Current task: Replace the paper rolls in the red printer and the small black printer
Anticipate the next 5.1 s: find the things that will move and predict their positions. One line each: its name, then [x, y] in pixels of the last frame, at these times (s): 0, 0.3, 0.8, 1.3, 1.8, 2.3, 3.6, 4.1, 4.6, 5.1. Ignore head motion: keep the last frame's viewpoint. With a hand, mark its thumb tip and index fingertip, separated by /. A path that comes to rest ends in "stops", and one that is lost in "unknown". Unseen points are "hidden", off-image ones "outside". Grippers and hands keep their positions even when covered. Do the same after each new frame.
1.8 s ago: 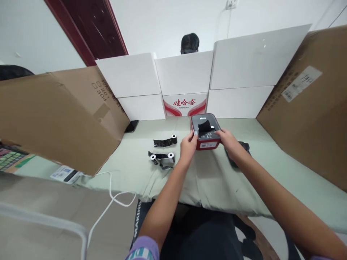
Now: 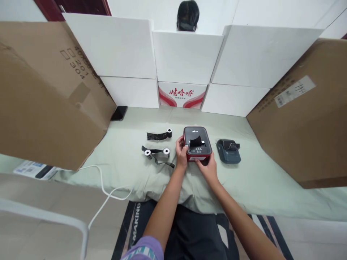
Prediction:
black paper roll with white end: [168, 134] [168, 134] [168, 134] [168, 134] [168, 134] [168, 134] [174, 124] [197, 131] [196, 132] [195, 138]
black paper roll with white end: hidden hidden [196, 140] [196, 140] [196, 137] [158, 138] [158, 146] stops
left hand: [187, 146]/[183, 137] [186, 145]/[182, 136] [186, 144]/[184, 136] [189, 135]/[191, 137] [192, 139]/[196, 138] [160, 138]/[158, 134] [178, 132]/[173, 118] [195, 144]/[196, 136] [194, 140]/[194, 134] [198, 141]/[197, 139]

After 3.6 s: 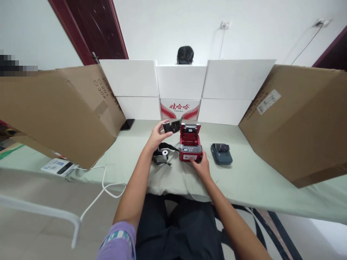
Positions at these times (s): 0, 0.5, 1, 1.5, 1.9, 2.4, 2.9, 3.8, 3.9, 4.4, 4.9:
red printer: [190, 144] [191, 147] [191, 146] [192, 146] [191, 143] [190, 145] [191, 146] [191, 146] [191, 146] [192, 140] [209, 130]
black paper roll with white end: [170, 127] [189, 133] [191, 137] [189, 141] [189, 149] hidden hidden hidden hidden hidden hidden
left hand: [173, 133]/[170, 123] [188, 143]/[188, 137] [189, 144]/[189, 139] [192, 143]/[191, 142] [189, 152]/[192, 149] [190, 155]/[194, 152] [191, 151]/[184, 142] [191, 152]/[180, 140] [191, 151]/[178, 139] [196, 153]/[181, 136] [212, 138]/[201, 126]
right hand: [190, 157]/[197, 150] [190, 157]/[198, 149] [190, 157]/[198, 149] [191, 157]/[198, 150] [206, 135]/[205, 132] [203, 136]/[205, 129] [199, 142]/[200, 131] [198, 143]/[197, 132] [198, 142]/[196, 132] [199, 135]/[198, 140] [215, 125]/[213, 128]

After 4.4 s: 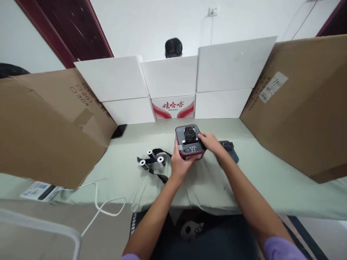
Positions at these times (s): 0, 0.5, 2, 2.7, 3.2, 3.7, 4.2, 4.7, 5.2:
red printer: [190, 142] [207, 127] stops
small black printer: [230, 152] [230, 152] [192, 156] [193, 155] stops
left hand: [196, 156]/[177, 138] [213, 136]/[199, 123] [183, 158]/[184, 151] [182, 163]/[186, 153] [183, 161]/[186, 152] stops
right hand: [198, 135]/[197, 141] [215, 121]/[212, 124] unknown

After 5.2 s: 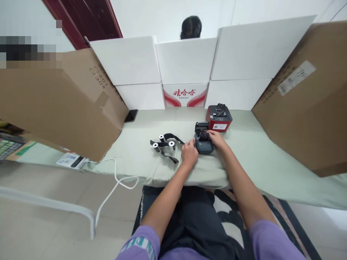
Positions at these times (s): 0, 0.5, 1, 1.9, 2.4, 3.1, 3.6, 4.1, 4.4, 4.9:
black paper roll with white end: [162, 139] [162, 139] [162, 139] [162, 139] [162, 139] [209, 115] [200, 132] [202, 132] [202, 135] [202, 135]
thin black paper roll: [204, 135] [205, 134] [210, 126] [179, 125] [182, 132] stops
right hand: [205, 132]/[202, 131] [202, 139]/[202, 135] [210, 130]/[210, 125] [181, 127]/[183, 125] [174, 129]/[172, 125] [212, 116]/[211, 115] [205, 133]/[205, 130] [205, 132]/[206, 129] [208, 128]/[210, 124] [208, 128]/[207, 124]

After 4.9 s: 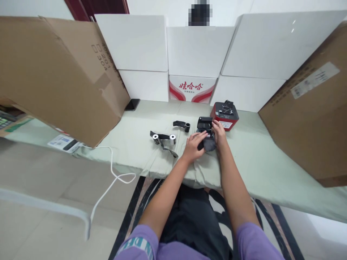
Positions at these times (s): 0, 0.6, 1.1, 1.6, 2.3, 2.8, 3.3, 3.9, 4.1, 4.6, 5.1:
red printer: [224, 116] [224, 116] [224, 116] [224, 116] [224, 116] [221, 116] [211, 136] [211, 139] [212, 139] [211, 138] [207, 138]
small black printer: [207, 135] [207, 140] [206, 140] [226, 137] [238, 144] stops
left hand: [205, 147]/[209, 134] [197, 143]/[203, 135] [195, 141]/[198, 129] [196, 141]/[196, 128] [198, 143]/[199, 133] [222, 110]/[220, 109] [200, 134]/[202, 132] [201, 138]/[200, 132] [201, 137]/[199, 131] unknown
right hand: [213, 124]/[213, 121] [210, 135]/[209, 127] [208, 145]/[208, 133] [218, 143]/[228, 135] [254, 129]/[252, 124] unknown

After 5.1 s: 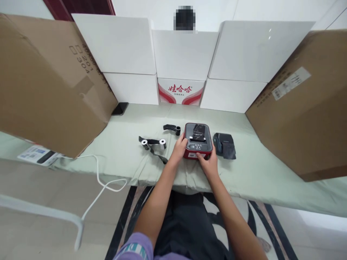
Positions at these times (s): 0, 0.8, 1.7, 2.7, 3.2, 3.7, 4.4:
black paper roll with white end: hidden [196, 140] [197, 136] [175, 125] [158, 133] [159, 134] [160, 135]
thin black paper roll: [177, 130] [177, 130] [177, 130] [177, 130] [177, 130] [181, 123] [201, 139]
right hand: [196, 152]/[208, 141] [206, 149]/[210, 140] [219, 148]/[214, 143] [217, 148]/[212, 144] unknown

